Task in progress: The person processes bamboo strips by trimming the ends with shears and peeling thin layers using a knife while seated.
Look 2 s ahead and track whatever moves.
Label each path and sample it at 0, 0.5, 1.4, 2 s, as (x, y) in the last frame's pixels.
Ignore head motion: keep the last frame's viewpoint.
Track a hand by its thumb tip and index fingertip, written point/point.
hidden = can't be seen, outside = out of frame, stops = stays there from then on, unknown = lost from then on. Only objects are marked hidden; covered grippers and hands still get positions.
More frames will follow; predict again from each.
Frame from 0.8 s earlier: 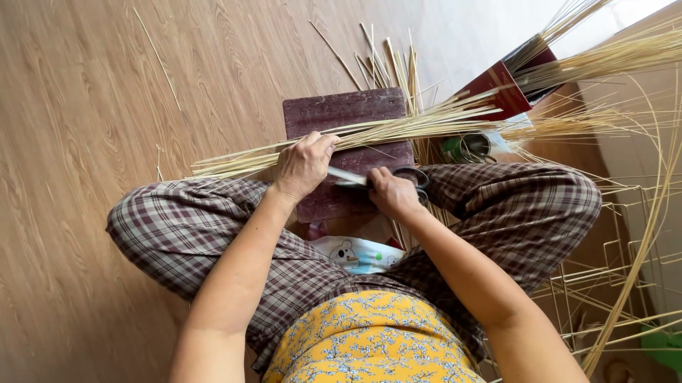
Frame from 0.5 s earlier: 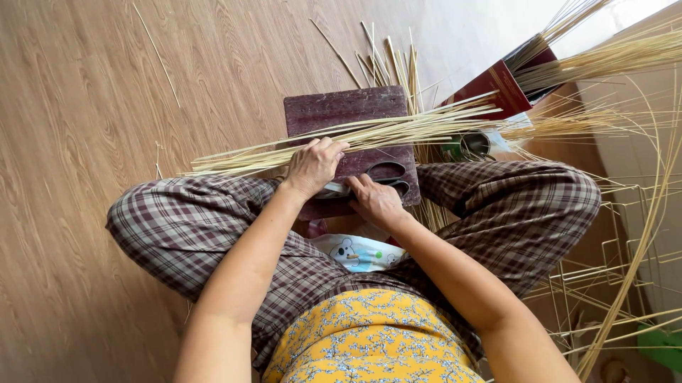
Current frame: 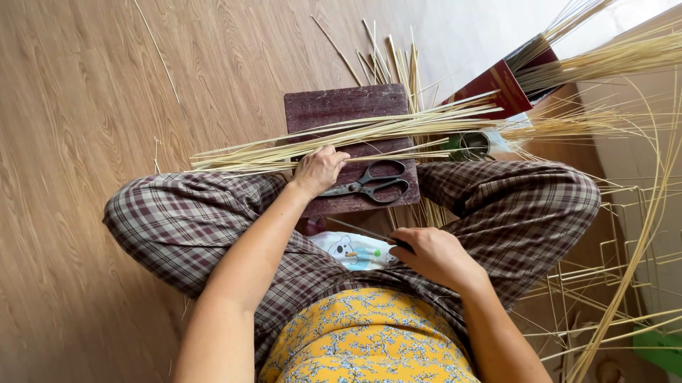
knife with black handle: (375, 235) (456, 205) (455, 217) (496, 229)
single thin bamboo strip: (330, 161) (332, 138) (320, 130) (358, 203)
left hand: (345, 165)/(347, 159) (332, 138)/(339, 127) (328, 131)/(341, 122) (420, 221)/(430, 210)
right hand: (391, 251)/(395, 234) (431, 215)/(419, 203) (437, 243)/(431, 237) (474, 246)/(476, 240)

